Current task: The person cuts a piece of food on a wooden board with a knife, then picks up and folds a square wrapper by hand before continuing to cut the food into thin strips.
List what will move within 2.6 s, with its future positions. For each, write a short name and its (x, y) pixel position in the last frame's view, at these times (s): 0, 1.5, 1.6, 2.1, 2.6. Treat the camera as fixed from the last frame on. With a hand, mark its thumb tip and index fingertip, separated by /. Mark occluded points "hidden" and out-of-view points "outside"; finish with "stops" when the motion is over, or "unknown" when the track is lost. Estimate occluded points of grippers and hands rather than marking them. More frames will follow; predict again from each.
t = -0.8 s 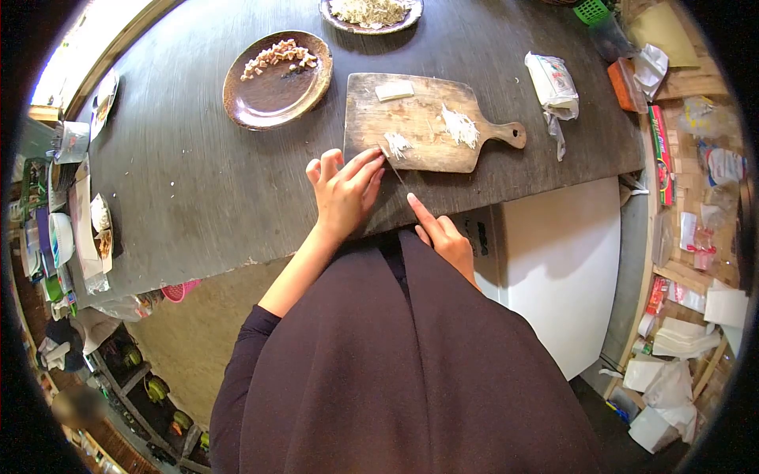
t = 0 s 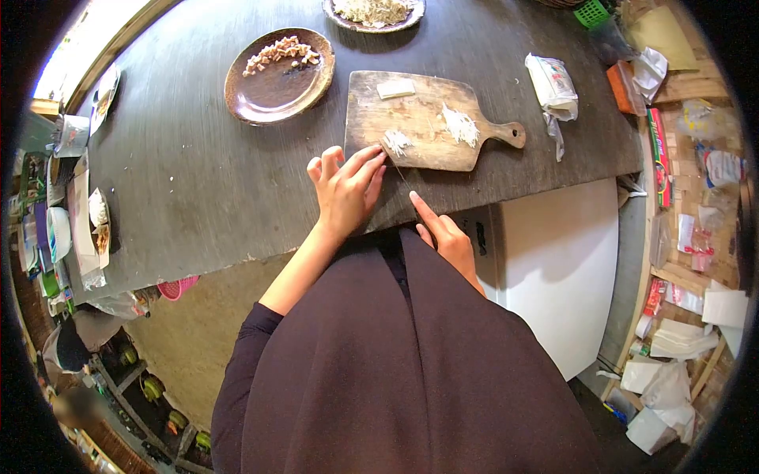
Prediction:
right hand: (415, 227)/(413, 194) (418, 227)/(416, 192) (415, 225)/(413, 187) (424, 225)/(418, 190) (428, 227)/(429, 191)

